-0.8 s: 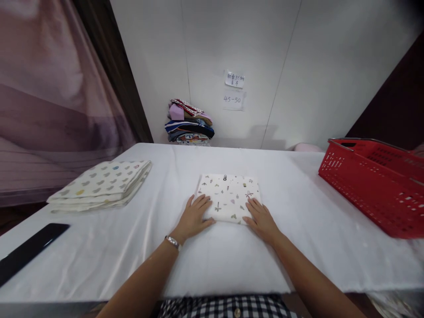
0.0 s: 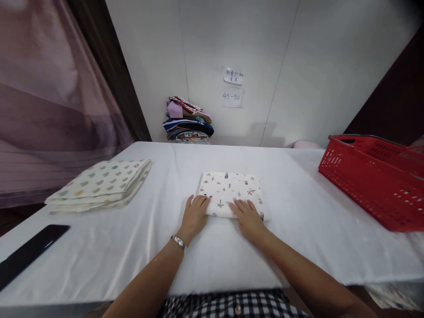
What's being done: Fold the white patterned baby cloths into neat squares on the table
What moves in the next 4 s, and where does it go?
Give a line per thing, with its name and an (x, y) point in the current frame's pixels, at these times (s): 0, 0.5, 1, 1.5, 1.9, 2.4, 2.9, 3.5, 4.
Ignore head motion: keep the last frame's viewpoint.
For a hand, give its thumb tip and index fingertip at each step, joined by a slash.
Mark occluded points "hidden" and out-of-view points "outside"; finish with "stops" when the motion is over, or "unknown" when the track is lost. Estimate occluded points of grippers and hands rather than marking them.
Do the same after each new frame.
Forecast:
white baby cloth with small animal prints: (231, 194) (230, 193) (236, 197) (235, 196) (235, 196) (241, 188) (233, 196) (231, 193) (229, 190)
left hand: (202, 213)/(212, 201) (204, 212)/(211, 202) (222, 228)/(231, 216) (220, 227)/(229, 214) (209, 226)/(222, 208) (207, 197)/(205, 183) (210, 175)/(208, 176) (208, 177)/(201, 174) (200, 196)/(198, 194)
right hand: (242, 219)/(230, 204) (255, 215)/(239, 201) (271, 208)/(259, 199) (273, 209)/(262, 198) (274, 207)/(262, 198) (282, 186)/(276, 175) (256, 171)/(258, 165) (249, 174)/(251, 168) (247, 194)/(242, 192)

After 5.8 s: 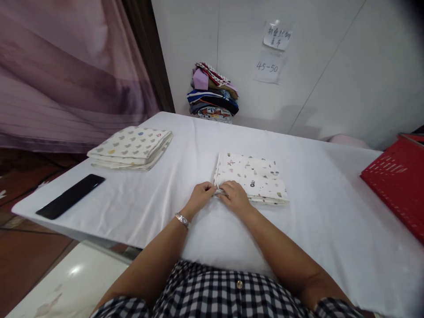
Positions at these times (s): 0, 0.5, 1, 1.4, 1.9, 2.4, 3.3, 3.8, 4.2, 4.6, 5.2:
left hand: (217, 187)/(213, 194) (213, 186)/(210, 193) (212, 188)/(210, 195) (213, 190)/(214, 194) (213, 192)/(215, 194) (217, 188)/(214, 195) (217, 189)/(216, 182) (241, 193)/(242, 191) (242, 191)/(241, 193) (241, 188)/(240, 192) (240, 186)/(238, 191)
right hand: (218, 194)/(218, 191) (222, 190)/(220, 193) (218, 194)/(218, 192) (219, 192)/(219, 191) (221, 190)/(220, 192) (218, 194)/(218, 194) (278, 200)/(272, 196) (271, 195)/(266, 194) (273, 195)/(268, 194) (271, 197)/(264, 194) (265, 195)/(260, 194)

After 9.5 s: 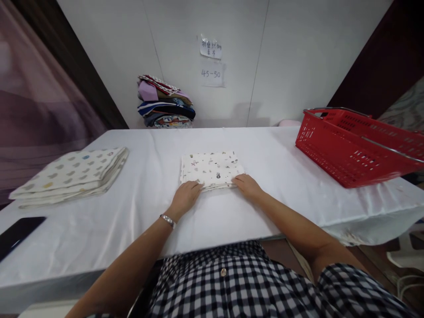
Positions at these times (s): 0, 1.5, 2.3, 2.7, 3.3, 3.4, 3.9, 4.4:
left hand: (200, 190)/(203, 187) (206, 189)/(207, 178) (198, 181)/(202, 174) (199, 174)/(196, 166) (186, 162)/(185, 161) (186, 159)/(184, 160) (187, 157)/(184, 162) (188, 156)/(184, 162)
right hand: (237, 184)/(231, 182) (237, 188)/(229, 184) (201, 186)/(200, 175) (211, 171)/(210, 164) (224, 166)/(227, 160) stops

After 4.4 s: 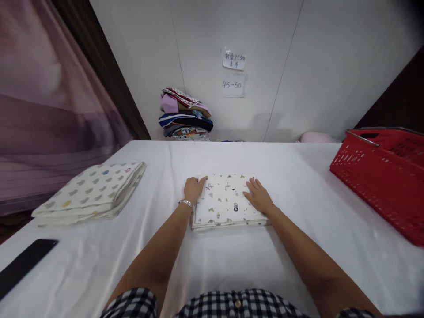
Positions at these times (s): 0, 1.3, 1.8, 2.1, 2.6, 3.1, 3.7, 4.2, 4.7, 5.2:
left hand: (204, 178)/(200, 183) (197, 176)/(198, 181) (197, 181)/(197, 192) (197, 191)/(195, 199) (199, 195)/(195, 201) (213, 203)/(208, 191) (211, 201)/(208, 191) (203, 202)/(197, 192) (198, 212)/(195, 201) (218, 237)/(220, 220)
right hand: (245, 193)/(246, 183) (237, 183)/(239, 175) (238, 183)/(239, 175) (234, 189)/(234, 180) (225, 206)/(224, 196) (235, 195)/(236, 185) (246, 193)/(246, 185) (259, 206)/(262, 192) (266, 211)/(268, 198) (271, 216)/(269, 205)

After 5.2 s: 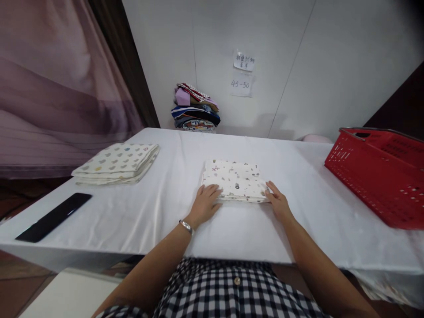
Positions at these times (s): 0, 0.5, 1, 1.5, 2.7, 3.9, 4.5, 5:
left hand: (220, 203)/(222, 191) (197, 192)/(199, 193) (207, 189)/(202, 192) (207, 189)/(203, 192) (202, 191)/(199, 196) (202, 198)/(210, 193) (209, 201)/(214, 191) (208, 196)/(216, 185)
right hand: (266, 191)/(265, 184) (259, 196)/(256, 188) (250, 199)/(245, 194) (250, 200)/(245, 194) (253, 200)/(250, 193) (265, 202)/(252, 193) (264, 195)/(252, 187) (265, 185)/(253, 177)

